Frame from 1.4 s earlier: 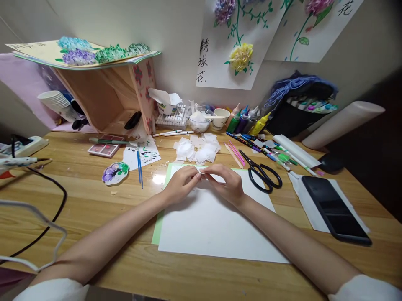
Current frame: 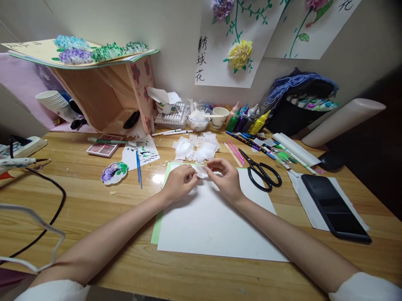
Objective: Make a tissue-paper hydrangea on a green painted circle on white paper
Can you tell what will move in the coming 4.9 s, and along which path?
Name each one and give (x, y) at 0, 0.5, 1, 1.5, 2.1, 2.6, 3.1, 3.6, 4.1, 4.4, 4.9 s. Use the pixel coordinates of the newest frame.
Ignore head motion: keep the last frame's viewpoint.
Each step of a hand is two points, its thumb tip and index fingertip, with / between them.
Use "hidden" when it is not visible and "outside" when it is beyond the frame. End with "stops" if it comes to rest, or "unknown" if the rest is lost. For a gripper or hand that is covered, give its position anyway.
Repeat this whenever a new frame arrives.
left hand: (196, 175)/(196, 183) (199, 177)/(194, 178) (196, 174)/(194, 176) (195, 173)/(194, 176) (197, 174)/(195, 178) (196, 175)/(193, 179) (197, 173)/(194, 177) (199, 174)/(199, 176) (199, 175)/(197, 179) (199, 172)/(199, 176) (202, 174)/(199, 175)
right hand: (206, 168)/(208, 164) (203, 169)/(207, 164) (200, 174)/(202, 165) (199, 175)/(204, 166) (200, 174)/(205, 165) (201, 172)/(205, 164) (198, 174)/(200, 176) stops

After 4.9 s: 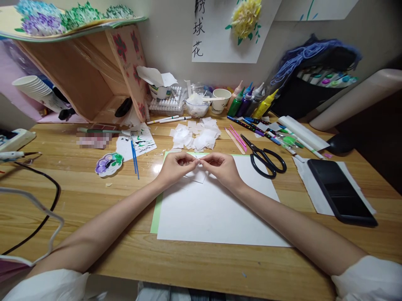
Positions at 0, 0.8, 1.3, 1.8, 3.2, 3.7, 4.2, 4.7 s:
left hand: (201, 162)/(198, 164) (197, 165)/(194, 167) (197, 166)/(195, 168) (199, 164)/(199, 165) (193, 162)/(191, 167) (186, 161)/(185, 165) (198, 163)/(197, 160) (196, 160)/(194, 162)
right hand: (198, 162)/(199, 162) (200, 164)/(201, 162) (201, 164)/(201, 163) (201, 163)/(203, 164) (202, 157)/(205, 161) (215, 150)/(217, 155) (200, 158)/(200, 162) (201, 160)/(196, 162)

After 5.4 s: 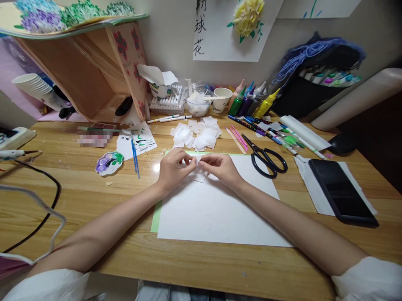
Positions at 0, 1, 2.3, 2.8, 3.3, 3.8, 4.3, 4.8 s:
left hand: (196, 159)/(193, 165) (195, 159)/(192, 165) (198, 161)/(197, 163) (201, 162)/(201, 162) (192, 150)/(191, 155) (190, 148)/(191, 153) (187, 147)/(187, 153) (192, 151)/(191, 156)
right hand: (198, 165)/(197, 162) (198, 166)/(197, 163) (200, 162)/(203, 152) (201, 159)/(206, 152) (203, 156)/(207, 150) (206, 153)/(210, 148) (210, 149)/(213, 146) (215, 144)/(212, 142)

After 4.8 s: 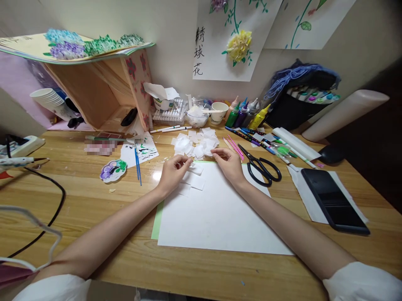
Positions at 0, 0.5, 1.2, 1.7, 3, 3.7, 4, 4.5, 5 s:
left hand: (192, 160)/(191, 165) (195, 162)/(190, 162) (189, 160)/(189, 168) (195, 167)/(194, 156) (201, 170)/(202, 173) (197, 164)/(197, 169) (196, 164)/(196, 170) (197, 169)/(198, 173) (188, 161)/(191, 165)
right hand: (213, 154)/(211, 152) (207, 165)/(201, 165) (202, 166)/(202, 161) (205, 165)/(204, 166) (208, 163)/(204, 163) (204, 167)/(197, 165) (204, 168)/(197, 166) (201, 168)/(199, 169) (215, 151)/(214, 152)

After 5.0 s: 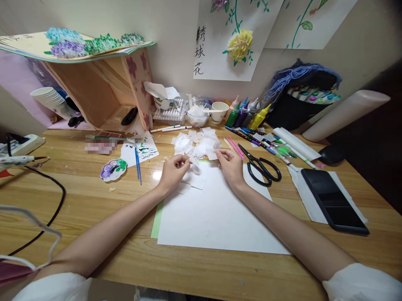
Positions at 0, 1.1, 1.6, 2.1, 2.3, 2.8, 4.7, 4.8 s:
white tissue paper square: (194, 165) (196, 169) (196, 165) (198, 161) (188, 155) hidden hidden hidden
left hand: (188, 161)/(191, 164) (180, 153)/(182, 153) (195, 173)/(191, 174) (198, 165)/(193, 166) (190, 158)/(187, 156) (183, 155)/(181, 144) (197, 184)/(198, 181) (195, 183)/(198, 185)
right hand: (215, 151)/(214, 152) (198, 171)/(199, 170) (200, 168)/(200, 170) (198, 166)/(200, 169) (201, 127)/(201, 131) (206, 140)/(206, 127) (221, 171)/(213, 163) (217, 168)/(210, 163)

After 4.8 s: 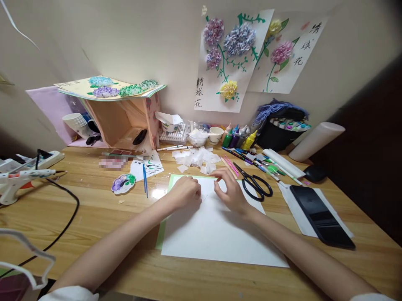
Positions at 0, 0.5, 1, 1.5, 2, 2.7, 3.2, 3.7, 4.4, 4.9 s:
small white tissue paper square: hidden (200, 192) (210, 184) stops
left hand: (197, 197)/(200, 199) (204, 184)/(203, 186) (208, 184)/(206, 185) (206, 184)/(207, 184) (209, 185)/(208, 185) (209, 183)/(207, 186) (209, 183)/(208, 186) (209, 183)/(207, 186) (212, 187)/(211, 186) (208, 184)/(209, 187)
right hand: (216, 182)/(210, 177) (213, 181)/(211, 184) stops

